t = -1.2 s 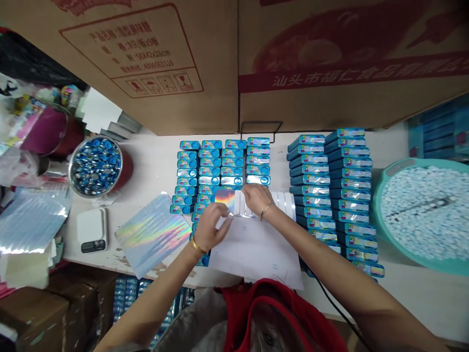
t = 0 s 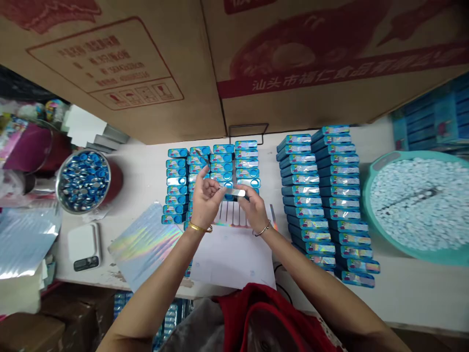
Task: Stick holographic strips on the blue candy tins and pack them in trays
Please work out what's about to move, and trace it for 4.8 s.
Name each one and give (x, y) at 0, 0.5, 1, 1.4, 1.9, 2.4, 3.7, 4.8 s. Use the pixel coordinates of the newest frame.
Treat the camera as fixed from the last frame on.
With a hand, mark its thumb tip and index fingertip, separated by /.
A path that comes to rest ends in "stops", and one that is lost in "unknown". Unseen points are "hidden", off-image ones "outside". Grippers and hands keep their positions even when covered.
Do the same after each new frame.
white sticker backing sheet: (233, 246) (233, 246) (233, 246) (233, 246) (233, 246) (233, 246) (248, 254) (248, 246)
holographic strip: (235, 193) (256, 169) (254, 170) (250, 171) (253, 168) (253, 168) hidden hidden
holographic strip: (201, 158) (237, 135) (236, 147) (228, 148) (261, 172) (256, 180) hidden hidden
left hand: (227, 188)/(210, 166) (253, 164)/(239, 146) (245, 170)/(236, 150) (245, 170)/(230, 151) (255, 172)/(250, 176) (247, 180)/(246, 183) (215, 219)/(213, 216) (202, 227)/(200, 205)
right hand: (241, 196)/(236, 190) (270, 163)/(264, 173) (264, 169)/(264, 177) (261, 172)/(258, 170) (277, 168)/(267, 172) (266, 177)/(268, 186) (233, 234)/(229, 211) (227, 213)/(232, 220)

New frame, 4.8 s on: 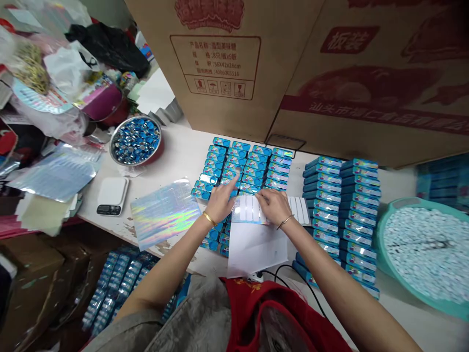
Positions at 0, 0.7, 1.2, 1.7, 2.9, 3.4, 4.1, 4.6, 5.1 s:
white sticker backing sheet: (260, 233) (233, 216) (213, 205) (213, 205) (213, 205) (213, 205) (213, 205) (213, 205) (226, 211)
holographic strip: hidden (202, 195) (284, 199) (288, 182) (279, 188) (277, 187) (277, 187) (277, 187) hidden
holographic strip: hidden (174, 150) (262, 168) (286, 159) (273, 159) (291, 198) (281, 197) (277, 196) hidden
left hand: (234, 197)/(239, 179) (204, 199)/(170, 171) (278, 195)/(259, 170) (289, 185)/(279, 165) (273, 185)/(272, 165) (291, 196)/(283, 196) (273, 194)/(272, 196) (274, 195)/(268, 188) (227, 183)/(232, 181)
right hand: (257, 194)/(258, 202) (228, 171)/(229, 169) (306, 206)/(290, 206) (310, 189)/(292, 193) (284, 191)/(286, 190) (304, 197)/(290, 202) (291, 197)/(288, 202) (287, 207)/(280, 200) (294, 232)/(288, 224)

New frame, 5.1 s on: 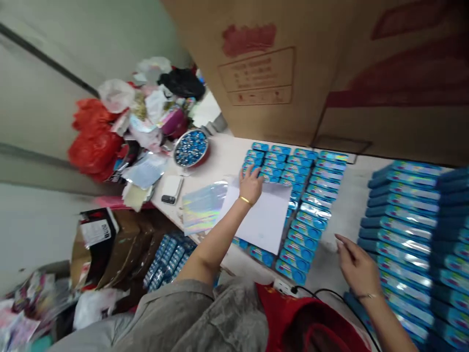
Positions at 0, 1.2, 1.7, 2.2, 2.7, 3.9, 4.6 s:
white sticker backing sheet: (258, 210) (139, 226) hidden hidden hidden hidden hidden
holographic sticker sheet: (204, 206) (204, 206) (203, 212) (203, 208) (196, 209) (142, 232) (131, 230)
left hand: (259, 182)/(265, 180) (150, 227)/(149, 228) (187, 218)/(182, 218) (188, 215)/(181, 214) (176, 211)/(177, 209) (127, 213)/(133, 207) (126, 206)/(129, 210)
right hand: (338, 245)/(333, 236) (248, 265)/(259, 256) (227, 254)/(241, 249) (222, 249)/(232, 246) (221, 247)/(227, 243) (154, 201)/(164, 199) (133, 212)/(143, 214)

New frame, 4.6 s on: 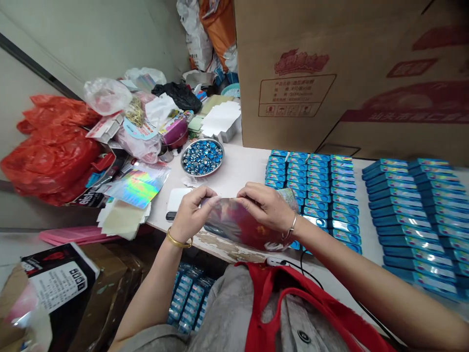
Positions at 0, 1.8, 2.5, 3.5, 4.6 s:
holographic sticker sheet: (245, 221) (292, 192) (289, 188) (285, 186) (285, 186)
holographic strip: hidden hidden hidden (344, 174) (361, 195)
left hand: (219, 196)/(215, 203) (307, 142)/(295, 150) (313, 153)/(312, 152) (344, 168)/(332, 172) (351, 192)/(349, 194)
right hand: (237, 199)/(238, 204) (312, 141)/(318, 149) (320, 143)/(319, 156) (369, 173)/(342, 181) (378, 195)/(376, 202)

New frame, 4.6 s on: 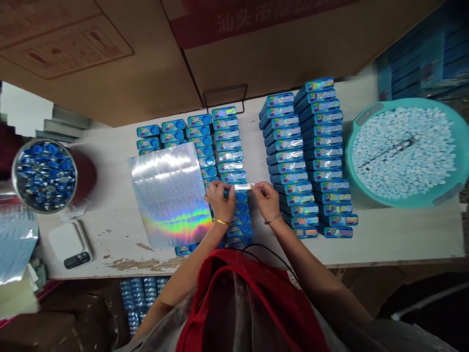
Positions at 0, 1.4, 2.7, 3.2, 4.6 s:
left hand: (232, 187)/(231, 189) (182, 156)/(187, 154) (232, 200)/(231, 202) (227, 195)/(218, 190) (227, 226)/(221, 230)
right hand: (252, 186)/(254, 191) (193, 167)/(188, 157) (252, 198)/(252, 203) (249, 201)/(245, 195) (243, 228)/(241, 233)

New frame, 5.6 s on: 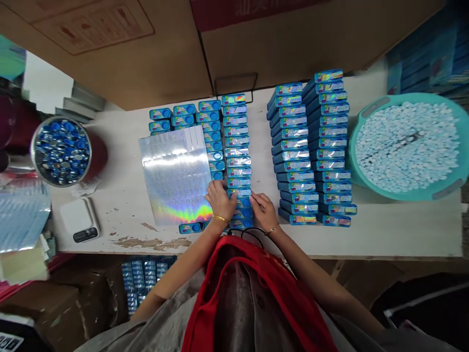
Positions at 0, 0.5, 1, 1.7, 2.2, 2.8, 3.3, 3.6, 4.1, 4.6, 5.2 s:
holographic sticker sheet: (177, 176) (179, 183) (177, 182) (178, 180) (178, 180) (178, 180) (176, 182) (175, 182) (175, 182) (169, 182) (175, 186)
holographic strip: hidden hidden hidden (243, 219) (246, 206) (236, 207) hidden hidden hidden hidden hidden
holographic strip: hidden hidden hidden hidden hidden hidden hidden hidden hidden (173, 174) (243, 224)
left hand: (237, 193)/(227, 186) (173, 138)/(177, 133) (182, 152)/(183, 152) (236, 214)/(233, 217) (239, 205)/(238, 207) (203, 176)/(204, 172) (173, 141)/(178, 140) (172, 136)/(173, 133) (172, 139)/(178, 140) (169, 175)/(163, 180) (243, 224)/(232, 224)
right hand: (254, 200)/(248, 197) (192, 155)/(188, 143) (189, 153)/(187, 142) (252, 217)/(253, 225) (258, 204)/(255, 208) (242, 188)/(242, 175) (187, 160)/(185, 146) (186, 160)/(185, 146) (186, 159)/(185, 146) (190, 157)/(192, 149) (274, 216)/(261, 216)

